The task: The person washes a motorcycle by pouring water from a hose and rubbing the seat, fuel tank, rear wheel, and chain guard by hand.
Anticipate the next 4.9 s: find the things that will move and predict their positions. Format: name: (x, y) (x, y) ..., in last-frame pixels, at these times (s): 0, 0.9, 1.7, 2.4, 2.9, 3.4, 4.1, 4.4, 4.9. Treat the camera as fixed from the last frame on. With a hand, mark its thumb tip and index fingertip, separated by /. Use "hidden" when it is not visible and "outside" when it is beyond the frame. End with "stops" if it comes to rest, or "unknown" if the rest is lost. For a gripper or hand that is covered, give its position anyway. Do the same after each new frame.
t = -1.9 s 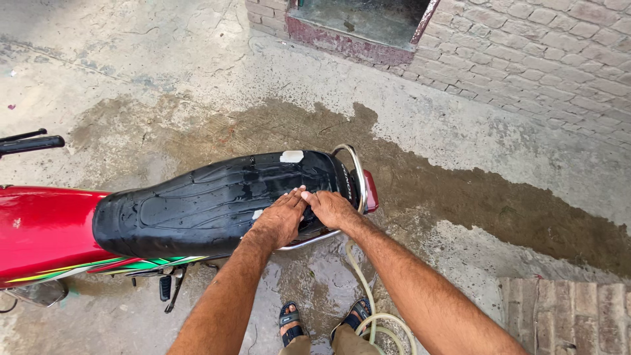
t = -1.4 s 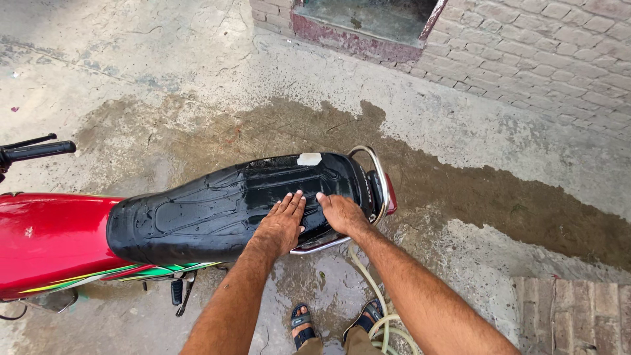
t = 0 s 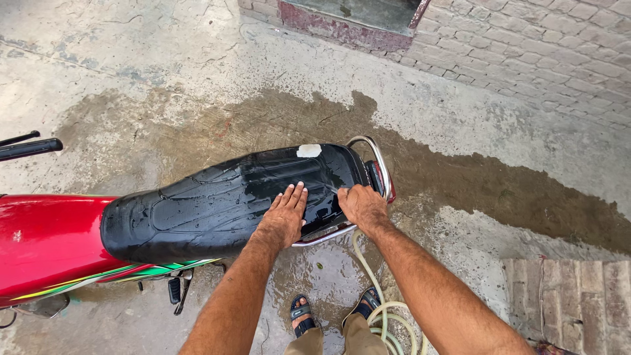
pale translucent water hose: (379, 289) (397, 293) (421, 290) (446, 289) (451, 288) (450, 298) outside outside outside
left hand: (302, 221)/(305, 191) (348, 216)/(346, 185) (399, 206)/(394, 174) (407, 215)/(415, 179) (409, 215)/(415, 182) (407, 228)/(416, 198) (359, 279)/(378, 253) (339, 291)/(361, 259) (327, 300)/(348, 263)
right hand: (343, 190)/(354, 203) (385, 198)/(393, 209) (429, 203)/(435, 211) (454, 210)/(460, 218) (446, 210)/(449, 217) (432, 218)/(436, 224) (388, 263)/(394, 269) (374, 271)/(380, 281) (367, 279)/(373, 288)

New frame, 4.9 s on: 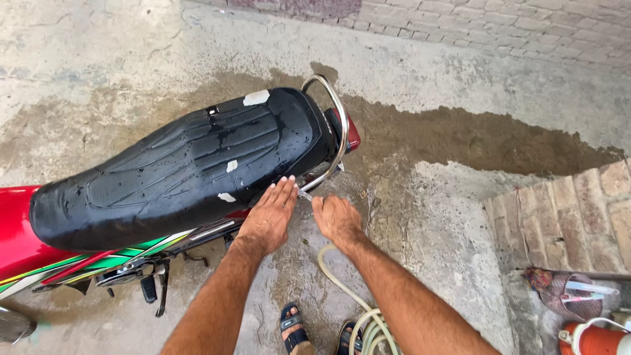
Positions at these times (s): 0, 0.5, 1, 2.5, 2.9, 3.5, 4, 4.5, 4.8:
pale translucent water hose: (340, 285) (343, 284) (324, 282) (306, 240) (310, 234) (308, 232) (310, 224) (309, 216) (311, 216)
spoked motorcycle rear wheel: hidden (267, 189) (267, 189) (267, 189) (267, 189) (255, 186) (254, 177) (252, 167) (258, 165)
left hand: (279, 223)/(294, 183) (300, 229)/(299, 198) (278, 233)/(282, 205) (293, 208)/(297, 194) (299, 207)/(302, 199) (309, 205)/(313, 190) (311, 195)/(313, 176) (316, 188)/(315, 165) (321, 188)/(317, 164)
right hand: (317, 195)/(327, 208) (318, 201)/(327, 212) (298, 206)/(307, 215) (300, 196)/(307, 194) (306, 187)/(311, 182) (326, 182)/(324, 188) (331, 178)/(333, 182) (327, 176)/(332, 178) (331, 175)/(336, 177)

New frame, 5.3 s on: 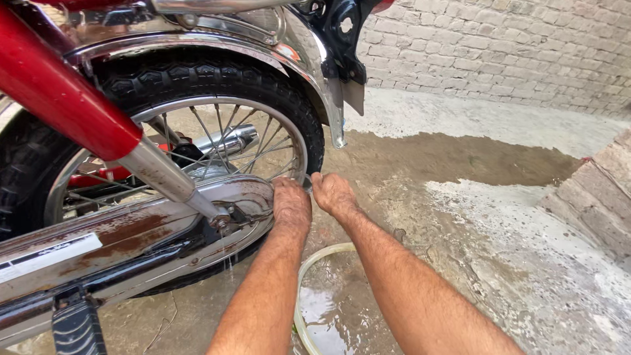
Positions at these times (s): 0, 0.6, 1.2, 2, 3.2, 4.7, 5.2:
pale translucent water hose: (299, 279) (295, 289) stops
spoked motorcycle rear wheel: (175, 179) (171, 184) (160, 183) (163, 184) (165, 185) (163, 186) (160, 183)
left hand: (301, 203)/(294, 184) (298, 209)/(287, 159) (291, 214)/(283, 186) (297, 224)/(287, 187) (287, 199)/(283, 157) (288, 204)/(284, 168) (291, 236)/(285, 216)

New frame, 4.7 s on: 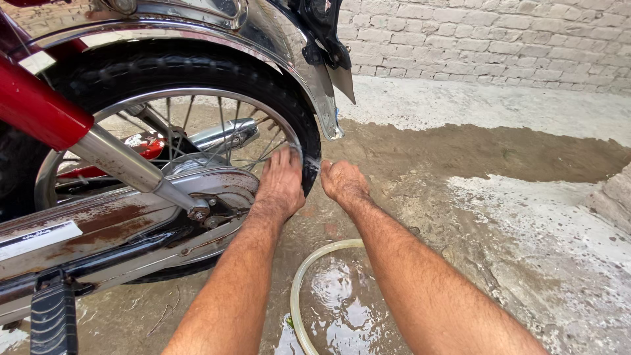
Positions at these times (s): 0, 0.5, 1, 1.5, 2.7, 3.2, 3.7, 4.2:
left hand: (295, 191)/(292, 153) (297, 223)/(293, 202) (297, 190)/(292, 148) (302, 208)/(298, 173) (290, 192)/(297, 142) (294, 202)/(292, 170) (293, 190)/(282, 145) (289, 188)/(289, 148)

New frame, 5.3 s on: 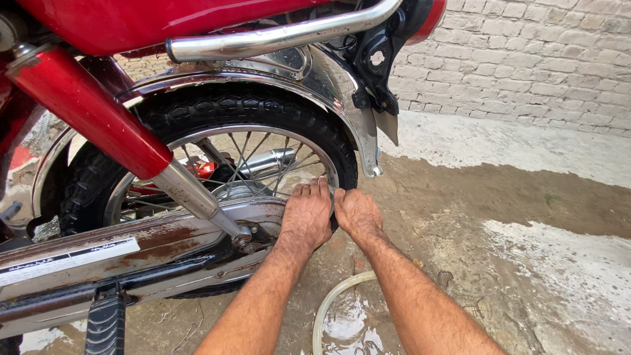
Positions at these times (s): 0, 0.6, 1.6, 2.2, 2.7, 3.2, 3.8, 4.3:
pale translucent water hose: (324, 305) (325, 311) (324, 306) (325, 306) (324, 304) (312, 302) (301, 310) (294, 310)
left hand: (318, 221)/(319, 178) (322, 211)/(322, 172) (322, 232)/(326, 186) (320, 237)/(317, 224) (297, 239)/(301, 234) (267, 247)/(277, 230) (241, 249)/(236, 262) (239, 237)/(223, 245)
right hand: (339, 191)/(346, 208) (342, 192)/(350, 207) (345, 180)/(351, 199) (329, 194)/(339, 209) (312, 203)/(318, 214) (269, 199)/(282, 211) (245, 227)/(263, 234) (232, 201)/(247, 208)

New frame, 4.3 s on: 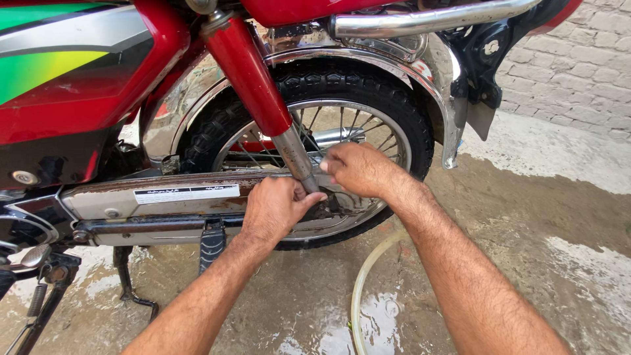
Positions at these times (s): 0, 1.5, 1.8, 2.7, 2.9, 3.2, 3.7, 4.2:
pale translucent water hose: (361, 277) (348, 315) (338, 306) (320, 291) (314, 292) (307, 293) (288, 317) (290, 330)
left hand: (321, 200)/(304, 204) (242, 203)/(265, 176) (214, 200)/(229, 167) (184, 201)/(205, 167) (208, 218)/(207, 177) (221, 250)/(227, 223) (219, 258)/(209, 217) (207, 242)/(216, 240)
right hand: (322, 165)/(332, 175) (275, 179)/(279, 161) (257, 176)/(259, 165) (226, 189)/(248, 203) (217, 195)/(240, 210) (204, 210)/(231, 223) (185, 235)/(221, 242) (188, 234)/(225, 243)

